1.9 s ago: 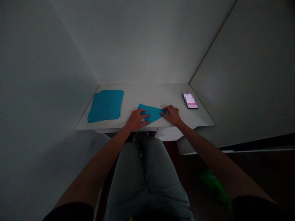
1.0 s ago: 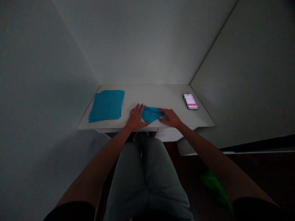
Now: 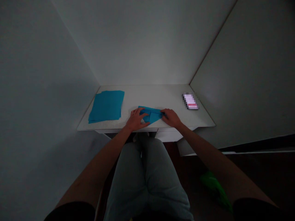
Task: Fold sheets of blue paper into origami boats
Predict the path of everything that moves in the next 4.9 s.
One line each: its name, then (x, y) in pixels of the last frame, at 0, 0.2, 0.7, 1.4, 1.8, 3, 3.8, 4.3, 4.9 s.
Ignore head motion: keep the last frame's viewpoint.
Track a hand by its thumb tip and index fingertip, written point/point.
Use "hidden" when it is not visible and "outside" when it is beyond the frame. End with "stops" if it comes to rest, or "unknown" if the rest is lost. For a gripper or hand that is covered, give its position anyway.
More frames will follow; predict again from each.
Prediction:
blue paper origami boat: (152, 114) (152, 114) (152, 115) (154, 121) (151, 119) (149, 115) (150, 115) stops
left hand: (149, 123)/(148, 115) (148, 123)/(147, 116) (149, 123)/(149, 113) (147, 122)/(148, 122) (144, 115)/(143, 110) (138, 117)/(131, 112) (139, 117)/(134, 112) (140, 117)/(136, 111) (139, 118)/(141, 116)
right hand: (162, 116)/(159, 113) (160, 119)/(159, 117) (158, 118)/(158, 116) (163, 110)/(161, 112) (166, 108)/(163, 105) (158, 117)/(159, 110) (160, 117)/(160, 113) (164, 111)/(163, 108) (163, 113)/(162, 112)

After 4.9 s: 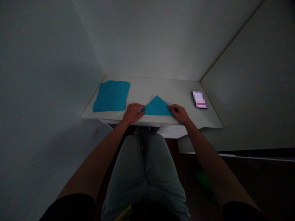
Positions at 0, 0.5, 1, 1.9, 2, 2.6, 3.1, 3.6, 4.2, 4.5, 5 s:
right hand: (169, 109)/(168, 108) (171, 108)/(171, 108) (170, 107)/(168, 107) (169, 112)/(167, 104) (169, 111)/(167, 104) (169, 108)/(172, 106) (171, 106)/(176, 107) (168, 109)/(169, 106) stops

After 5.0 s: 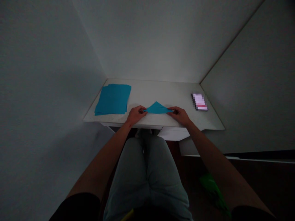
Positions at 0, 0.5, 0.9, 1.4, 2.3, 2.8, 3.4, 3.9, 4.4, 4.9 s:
blue paper origami boat: (157, 109) (157, 108) (157, 109) (157, 111) (149, 108) (151, 110) (155, 114) (155, 114) (157, 118) (157, 112)
left hand: (147, 112)/(146, 110) (146, 112)/(146, 109) (146, 112)/(144, 112) (146, 113)/(147, 112) (148, 113)/(141, 99) (146, 114)/(149, 110) (147, 112)/(148, 110) (150, 118)/(154, 111) (152, 120)/(153, 119) (149, 112)/(152, 111)
right hand: (167, 113)/(168, 109) (168, 110)/(168, 110) (166, 113)/(167, 109) (166, 113)/(166, 110) (155, 113)/(152, 109) (157, 114)/(154, 111) (162, 112)/(162, 112) (159, 118)/(156, 112) (163, 120)/(161, 119) (165, 112)/(163, 112)

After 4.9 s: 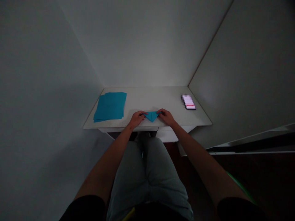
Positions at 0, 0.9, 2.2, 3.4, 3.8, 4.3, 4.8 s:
blue paper origami boat: (152, 115) (150, 110) (152, 114) (152, 116) (152, 114) (153, 114) (153, 109)
left hand: (144, 116)/(147, 115) (147, 110)/(146, 110) (149, 117)/(149, 108) (150, 113)/(150, 114) (148, 111)/(148, 112) (148, 110)/(148, 111) (143, 107)/(141, 111)
right hand: (158, 115)/(157, 114) (155, 114)/(158, 114) (155, 115)/(153, 109) (156, 113)/(156, 114) (158, 110)/(158, 112) (156, 113)/(157, 114) (162, 108)/(163, 111)

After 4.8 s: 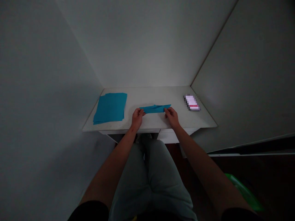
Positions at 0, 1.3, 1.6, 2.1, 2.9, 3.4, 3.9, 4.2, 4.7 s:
blue paper origami boat: (154, 109) (152, 113) (153, 113) (151, 113) (150, 110) (179, 96) (181, 95) (178, 94) (178, 94)
left hand: (144, 108)/(142, 111) (140, 107)/(141, 112) (139, 107)/(140, 112) (137, 107)/(139, 112) (139, 107)/(139, 109) (144, 108)/(145, 112) (145, 108)/(145, 113) (146, 108)/(146, 113) (138, 110)/(136, 110)
right hand: (164, 109)/(165, 111) (163, 109)/(162, 119) (165, 107)/(161, 116) (161, 113)/(159, 110) (159, 114)/(159, 115) (184, 104)/(182, 103) (186, 100)/(185, 95) (168, 108)/(168, 103) (160, 113)/(159, 112)

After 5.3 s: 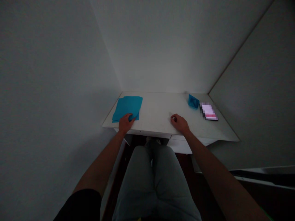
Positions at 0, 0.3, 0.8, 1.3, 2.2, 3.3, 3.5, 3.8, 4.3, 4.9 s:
blue paper sheet: (128, 108) (130, 106) (158, 115) (161, 117) (161, 117) (161, 119) stops
left hand: (134, 118)/(133, 114) (130, 115)/(131, 113) (169, 128)/(169, 124) (158, 118)/(155, 111) (153, 118)/(151, 112) (150, 117)/(152, 116) (150, 116)/(151, 111) (150, 115)/(150, 110) (152, 117)/(151, 111) (153, 118)/(149, 111)
right hand: (172, 119)/(171, 118) (172, 119)/(171, 118) (177, 113)/(176, 109) (169, 119)/(167, 116) (169, 119)/(170, 114) (171, 119)/(170, 116) (171, 118)/(171, 115) (172, 117)/(172, 112) (169, 118)/(171, 113) (171, 117)/(172, 117)

